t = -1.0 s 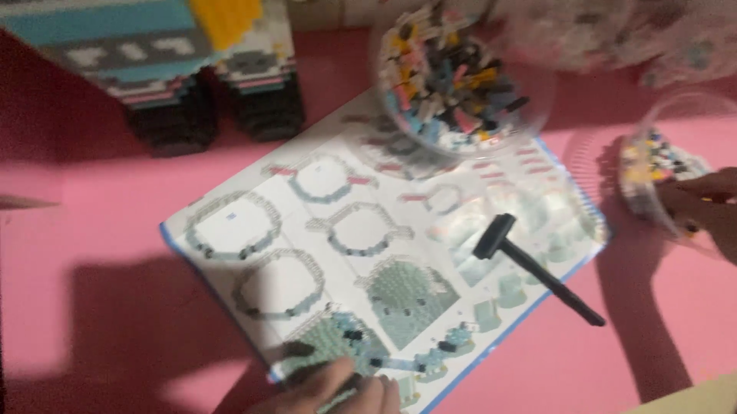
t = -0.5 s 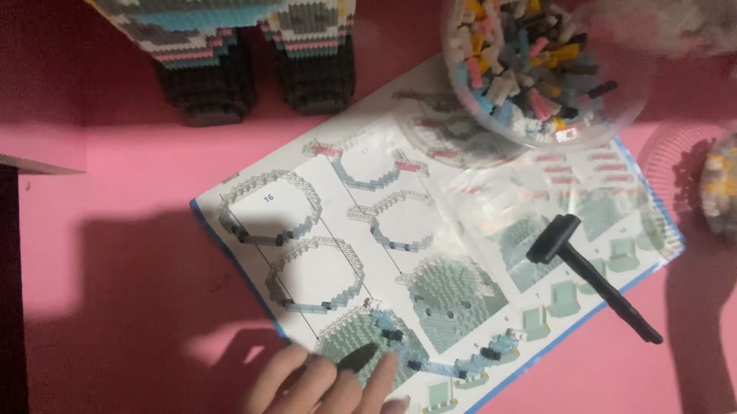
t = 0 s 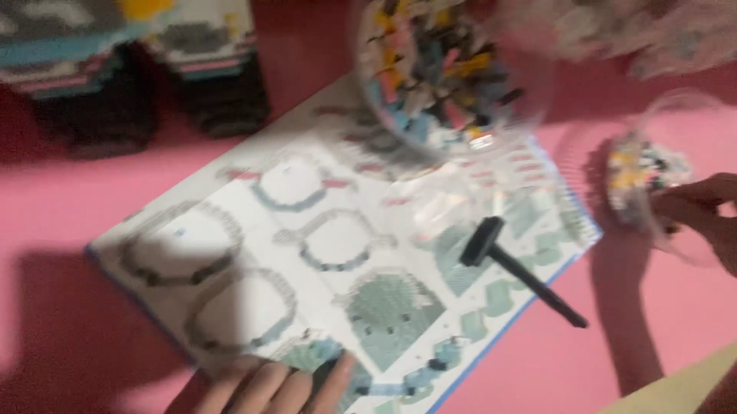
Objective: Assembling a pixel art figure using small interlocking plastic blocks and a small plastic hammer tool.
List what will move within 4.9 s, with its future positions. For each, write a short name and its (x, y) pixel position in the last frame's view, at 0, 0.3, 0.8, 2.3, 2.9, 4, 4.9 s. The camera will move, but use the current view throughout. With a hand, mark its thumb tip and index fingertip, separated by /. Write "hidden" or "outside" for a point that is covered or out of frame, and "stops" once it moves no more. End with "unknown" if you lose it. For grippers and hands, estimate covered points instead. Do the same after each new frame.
curved light blue, black and white block assembly: (380, 389) (380, 389) (380, 389) (375, 398) (349, 352) (359, 364) (361, 364)
tiny white block: hidden (678, 209) hidden hidden (412, 307) (361, 333) (360, 338)
left hand: (330, 368)/(350, 356) (311, 368)/(350, 352) (329, 363)/(344, 358) (341, 410)/(341, 359) (346, 384)/(348, 358) (356, 370)/(337, 369) (334, 395)/(334, 382)
right hand: (660, 200)/(659, 197) (689, 207)/(693, 205) (645, 268)/(649, 283) (446, 369)/(434, 344) (415, 322)/(411, 294) (378, 336)/(360, 325) (363, 337)/(359, 326)

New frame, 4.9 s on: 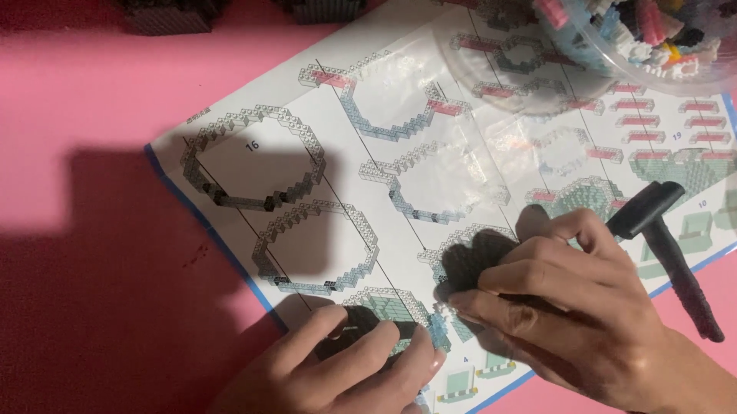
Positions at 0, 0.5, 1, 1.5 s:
small black plastic hammer: (666, 250) (666, 250) (666, 250) (637, 279)
curved light blue, black and white block assembly: (439, 336) (437, 341) (441, 348) (430, 403)
left hand: (425, 377)/(419, 357) (431, 396)/(414, 354) outside/(428, 358) outside/(443, 354)
right hand: (457, 312)/(458, 301) (466, 308)/(476, 298) (662, 292)/(665, 264) (688, 352)/(693, 352)

